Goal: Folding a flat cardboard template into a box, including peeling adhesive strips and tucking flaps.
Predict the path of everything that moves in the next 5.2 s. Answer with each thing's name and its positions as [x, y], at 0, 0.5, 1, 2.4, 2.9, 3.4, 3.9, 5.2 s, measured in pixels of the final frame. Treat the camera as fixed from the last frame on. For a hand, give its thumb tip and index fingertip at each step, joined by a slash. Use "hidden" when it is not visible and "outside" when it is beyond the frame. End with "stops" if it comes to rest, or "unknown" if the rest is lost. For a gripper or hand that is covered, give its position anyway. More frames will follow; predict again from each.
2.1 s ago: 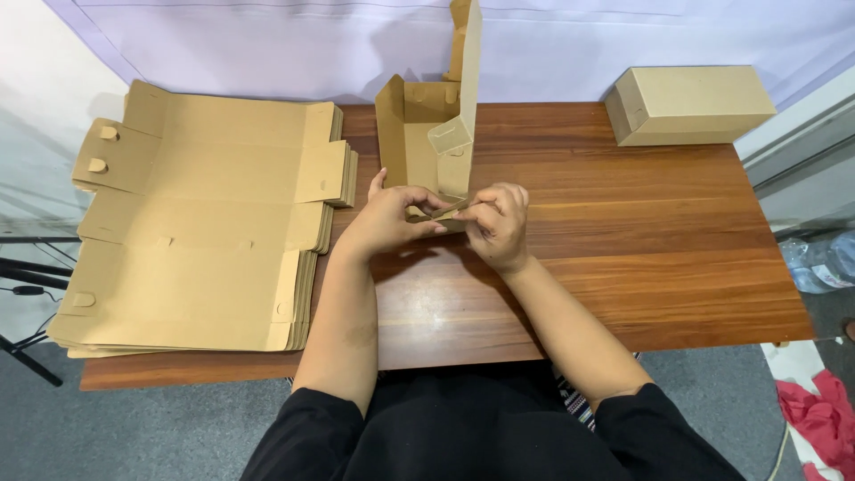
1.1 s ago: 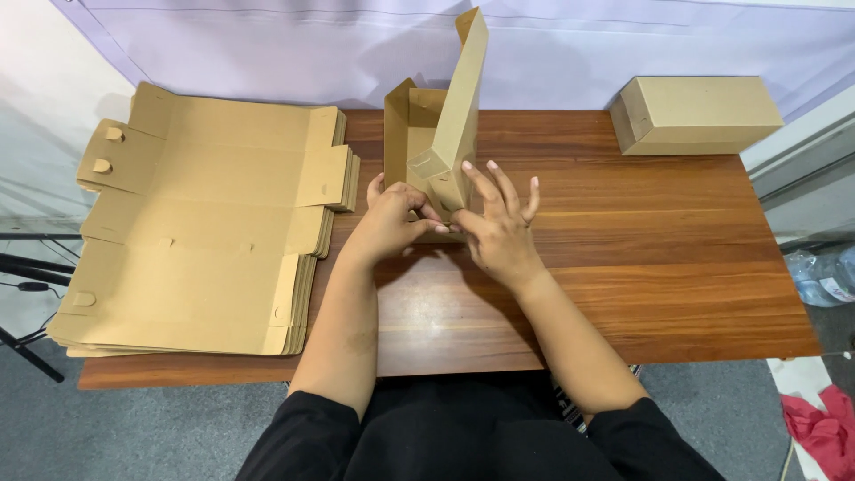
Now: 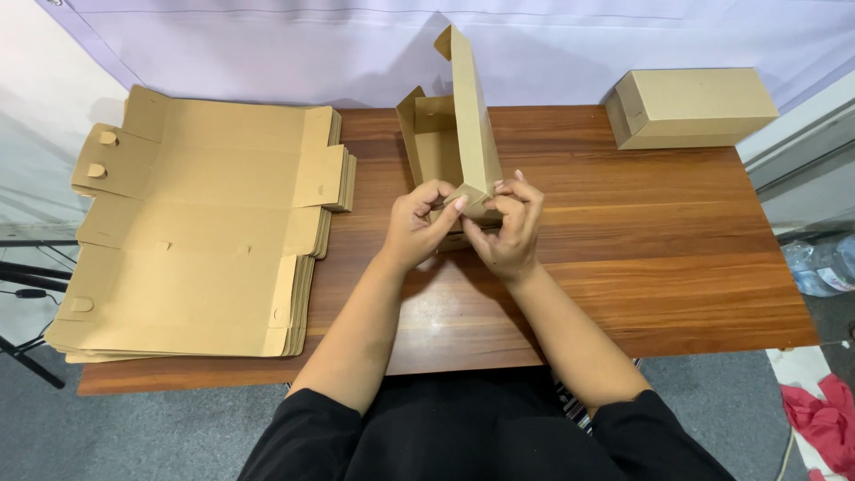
left hand: [463, 201]/[461, 206] [448, 186]/[448, 178] [480, 208]/[472, 206] [479, 211]/[472, 204] [476, 201]/[458, 194] [459, 190]/[466, 196] [465, 202]/[465, 197] [461, 202]/[461, 181]
right hand: [467, 210]/[491, 209] [474, 211]/[486, 201] [490, 208]/[496, 207] [485, 207]/[488, 203] [494, 202]/[509, 190] [490, 204]/[500, 169] [485, 220]/[483, 184] [480, 218]/[479, 187]

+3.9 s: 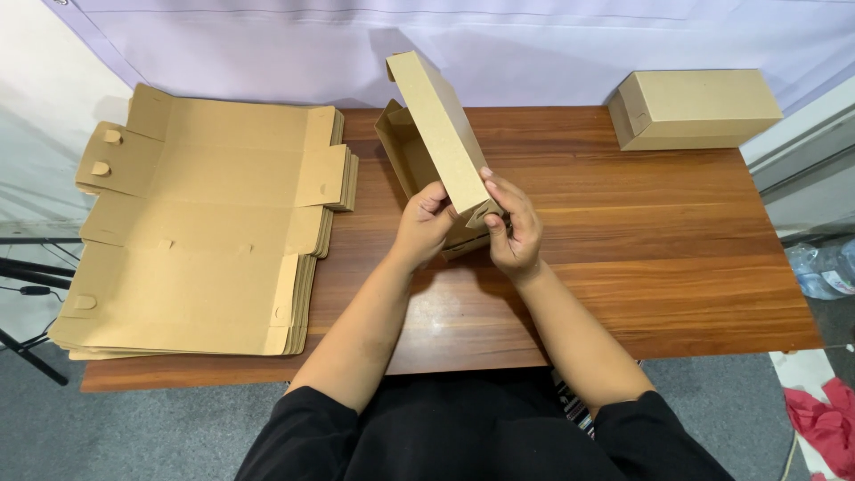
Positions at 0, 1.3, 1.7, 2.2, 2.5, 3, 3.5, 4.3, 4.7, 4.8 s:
brown cardboard box with open hinged lid: [441, 158] [439, 159] [440, 158] [447, 153] [470, 177] [457, 204] [426, 152] [423, 161] stops
left hand: [467, 201]/[467, 196] [463, 202]/[463, 180] [484, 229]/[467, 207] [464, 204]/[448, 172] [367, 153]/[341, 140] [359, 157]/[365, 155] [341, 178]/[331, 169] [370, 205]/[372, 203] [408, 178]/[365, 146] [436, 193]/[420, 142]
right hand: [487, 219]/[485, 183] [482, 217]/[481, 186] [489, 208]/[491, 178] [483, 195]/[515, 161] [578, 153]/[565, 142] [581, 145]/[541, 141] [494, 181]/[512, 142] [500, 174]/[510, 151] [488, 186]/[481, 163] [476, 197]/[472, 169]

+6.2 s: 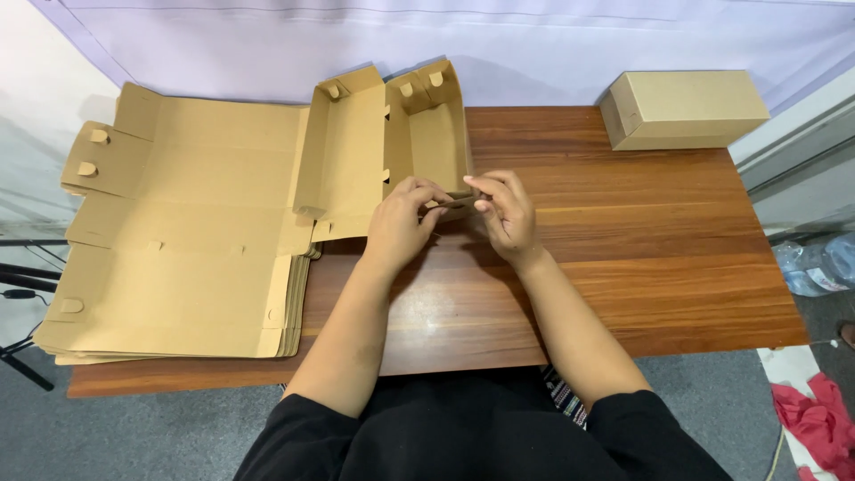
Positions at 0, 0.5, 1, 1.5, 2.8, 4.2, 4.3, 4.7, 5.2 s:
brown cardboard box with open hinged lid: [394, 150] [398, 149] [401, 156] [401, 159] [400, 160] [388, 166] [382, 169] [387, 163] [403, 158]
left hand: [441, 212]/[448, 203] [451, 197]/[458, 191] [447, 198]/[453, 193] [437, 195]/[444, 194] [441, 202]/[446, 200] [467, 217]/[467, 209] [466, 220]/[466, 208] [464, 216]/[468, 205] [426, 192]/[441, 192]
right hand: [479, 201]/[467, 178] [469, 203]/[469, 209] [462, 214]/[463, 219] [458, 214]/[462, 221] [455, 215]/[461, 226] [481, 199]/[482, 206] [485, 197]/[483, 211] [482, 198]/[477, 200] [493, 193]/[500, 194]

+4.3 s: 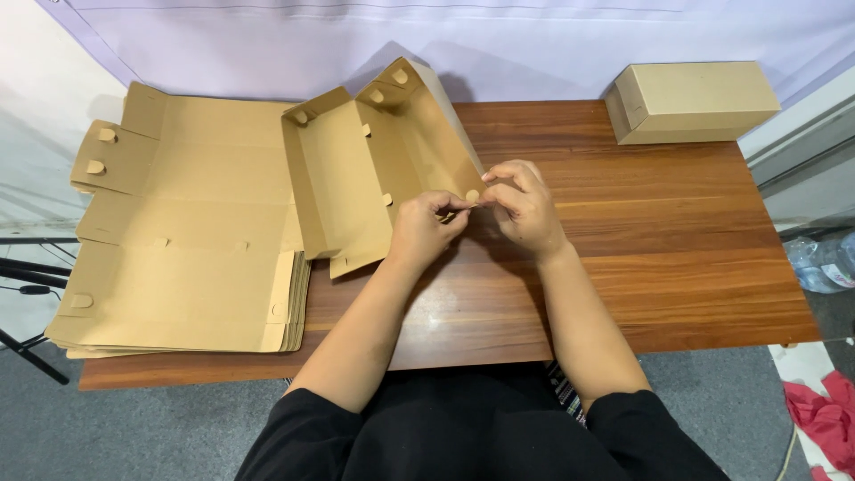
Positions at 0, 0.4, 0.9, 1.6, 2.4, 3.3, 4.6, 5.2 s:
brown cardboard box with open hinged lid: [383, 164] [389, 158] [405, 153] [407, 144] [412, 146] stops
left hand: [468, 214]/[468, 203] [466, 210]/[470, 200] [426, 186]/[441, 186] [433, 202]/[434, 193] [427, 189]/[431, 184] [437, 196]/[440, 195] [445, 193]/[444, 192] [452, 202]/[454, 197]
right hand: [487, 191]/[485, 205] [484, 192]/[479, 194] [496, 187]/[503, 188] [475, 191]/[475, 194] [467, 201]/[466, 206] [454, 215]/[454, 222] [454, 210]/[459, 217] [457, 203]/[460, 189]

